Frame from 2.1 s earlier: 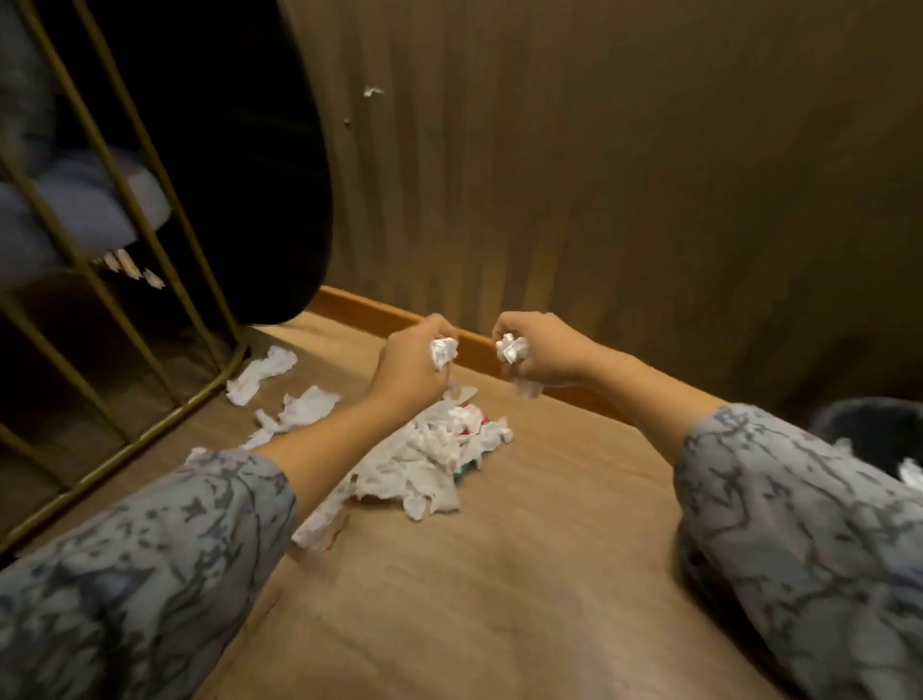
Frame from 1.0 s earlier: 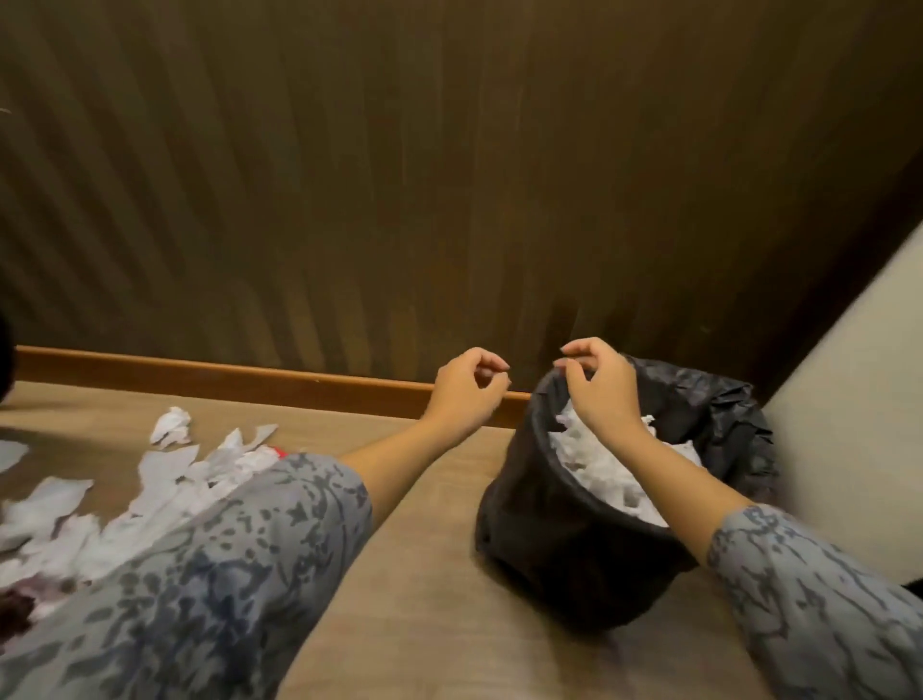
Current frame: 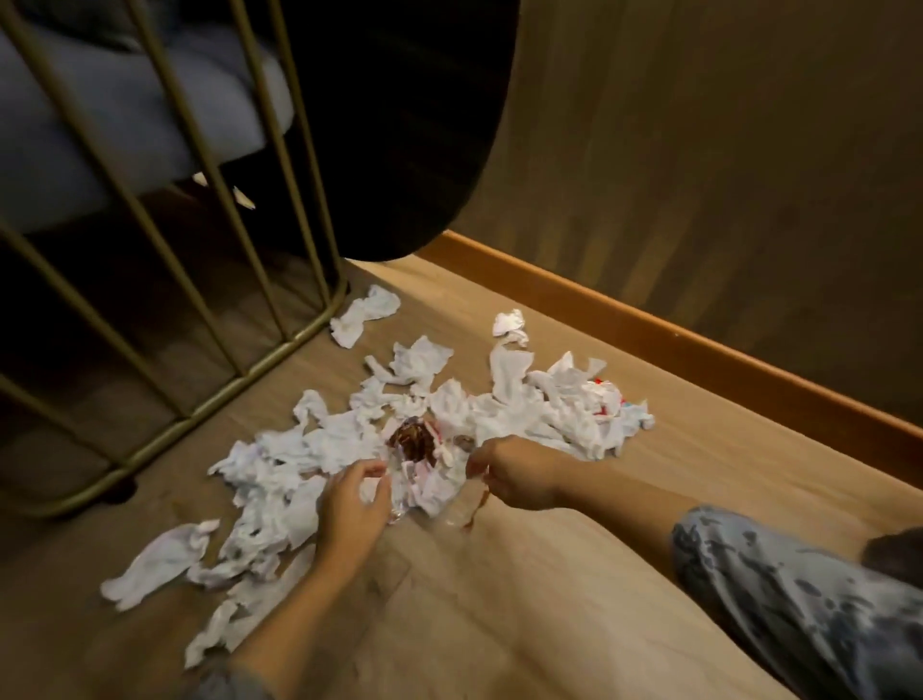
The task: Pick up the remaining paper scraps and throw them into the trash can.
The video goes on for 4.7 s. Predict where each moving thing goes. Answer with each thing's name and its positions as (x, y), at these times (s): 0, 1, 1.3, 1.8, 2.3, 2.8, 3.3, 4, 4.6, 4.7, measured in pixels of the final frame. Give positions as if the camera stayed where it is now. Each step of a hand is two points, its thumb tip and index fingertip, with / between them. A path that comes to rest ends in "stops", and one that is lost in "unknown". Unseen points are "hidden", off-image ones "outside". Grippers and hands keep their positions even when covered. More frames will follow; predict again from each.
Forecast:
bunch of white tissue scraps: (162, 563) (228, 585) (276, 571) (312, 535) (380, 551) (388, 521) (549, 337) outside outside outside
brown wrapper bunched with tissue: (414, 440) (414, 440) (403, 463) (396, 489) (420, 550) (491, 556) (653, 371) outside outside outside
left hand: (386, 480)/(387, 471) (251, 597)/(220, 575) (293, 567)/(292, 570) (324, 528)/(325, 491) (408, 574)/(392, 526) (393, 535)/(376, 506) (564, 352)/(554, 356) outside outside outside
right hand: (490, 475)/(469, 471) (378, 558)/(371, 539) (361, 555)/(368, 543) (433, 492)/(419, 458) (419, 561)/(441, 512) (499, 572)/(495, 562) (655, 379)/(664, 375) outside outside outside

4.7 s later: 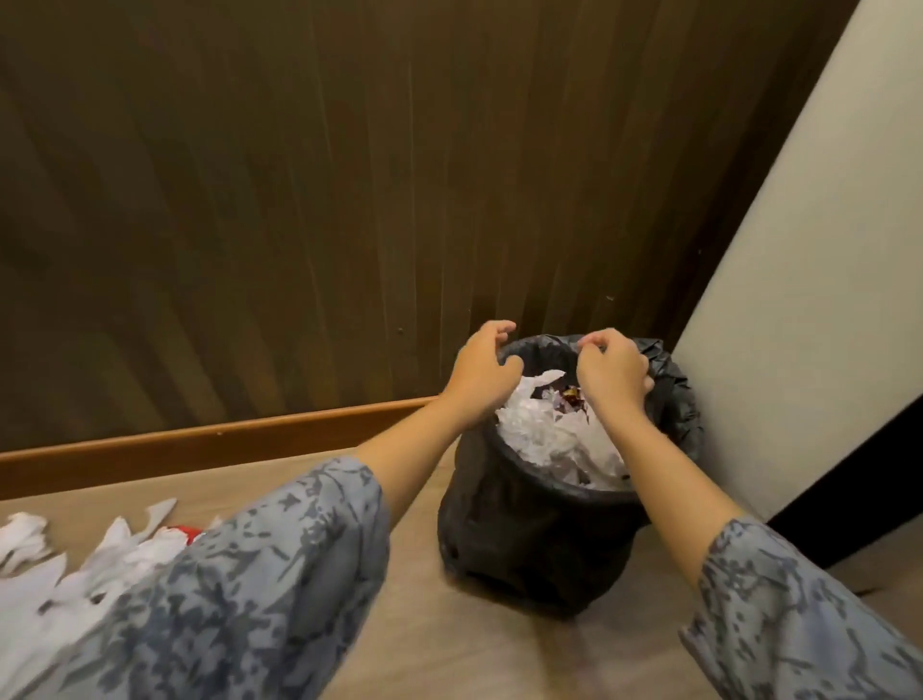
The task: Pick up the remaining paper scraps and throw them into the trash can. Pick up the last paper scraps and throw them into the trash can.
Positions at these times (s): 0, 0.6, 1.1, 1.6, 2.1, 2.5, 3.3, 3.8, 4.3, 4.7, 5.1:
bunch of white tissue scraps: outside outside outside outside outside outside outside outside (218, 469) (499, 373) (546, 391)
bunch of white tissue scraps: (102, 640) (102, 640) (102, 640) (81, 629) outside outside outside (213, 614) (354, 414) (611, 360) (609, 407)
left hand: (516, 356)/(514, 324) outside outside outside outside outside outside outside (271, 478)/(233, 494) (526, 377)/(523, 353) (607, 467)/(564, 385)
right hand: (592, 345)/(577, 345) (85, 584)/(101, 586) outside/(79, 597) (82, 618)/(104, 600) outside/(105, 673) outside outside (200, 621)/(185, 612) (309, 399)/(328, 406) (612, 325)/(601, 351) (654, 347)/(641, 342)

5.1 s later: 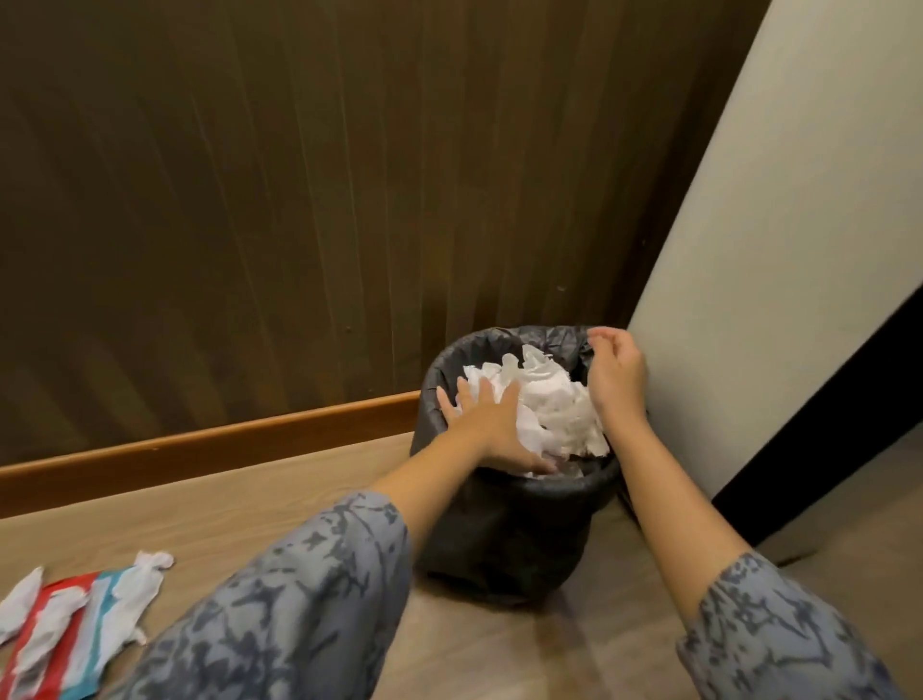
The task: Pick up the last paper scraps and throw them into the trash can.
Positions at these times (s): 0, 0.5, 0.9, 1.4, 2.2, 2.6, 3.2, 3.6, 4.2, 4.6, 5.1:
bunch of white tissue scraps: outside outside outside outside outside outside outside (105, 445) (503, 397) (490, 411) (490, 411)
red and blue packet: (65, 635) (65, 635) (65, 635) (44, 650) outside outside (51, 699) (162, 490) (559, 415) (544, 438) (506, 445)
small crumpled white tissue ball: outside outside outside outside outside outside (36, 627) (229, 354) (592, 343) hidden hidden
left hand: (559, 456)/(516, 377) (163, 445)/(165, 431) outside outside outside outside outside (75, 416)/(81, 484) (515, 408)/(500, 366) (483, 433)/(486, 348) outside
right hand: (600, 335)/(588, 330) (230, 442)/(235, 454) (48, 638)/(68, 560) outside/(62, 574) outside outside outside/(35, 631) (150, 344)/(219, 387) (578, 329)/(597, 338) (523, 366)/(548, 350) (27, 454)/(71, 470)

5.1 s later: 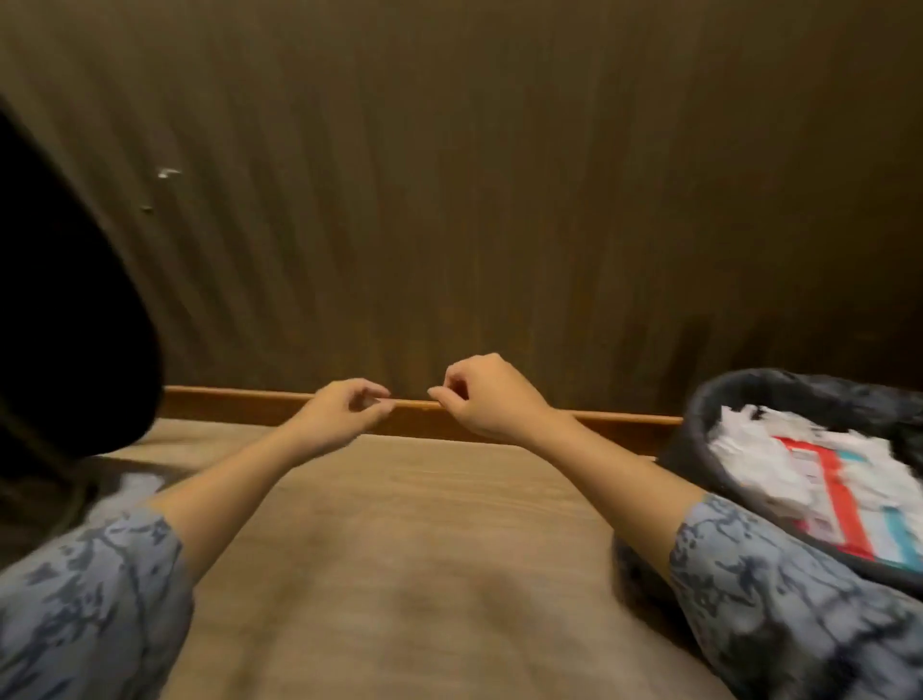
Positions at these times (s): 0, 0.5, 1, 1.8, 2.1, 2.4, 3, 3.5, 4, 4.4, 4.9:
bunch of white tissue scraps: outside outside outside outside outside outside (44, 699) (53, 687) outside (101, 630) (333, 459)
bunch of white tissue scraps: (184, 540) (184, 540) (184, 540) (199, 631) (202, 648) outside (154, 538) (176, 562) (271, 630) (278, 583) (420, 438)
long white tissue scrap: (127, 494) (127, 494) (127, 494) (127, 494) (127, 494) (127, 494) (127, 494) (155, 528) (247, 604) (259, 585) (408, 440)
left hand: (392, 406)/(392, 397) outside outside outside outside outside outside/(35, 699) (65, 686)/(42, 661) outside (111, 606)/(115, 627) (337, 418)/(346, 407)
right hand: (428, 389)/(444, 407) (152, 672)/(168, 662) (87, 685)/(128, 600) (169, 633)/(159, 617) outside/(155, 676) outside (119, 533)/(119, 510) (134, 570)/(158, 561) (236, 642)/(245, 630) (231, 598)/(247, 592) (373, 418)/(391, 450)

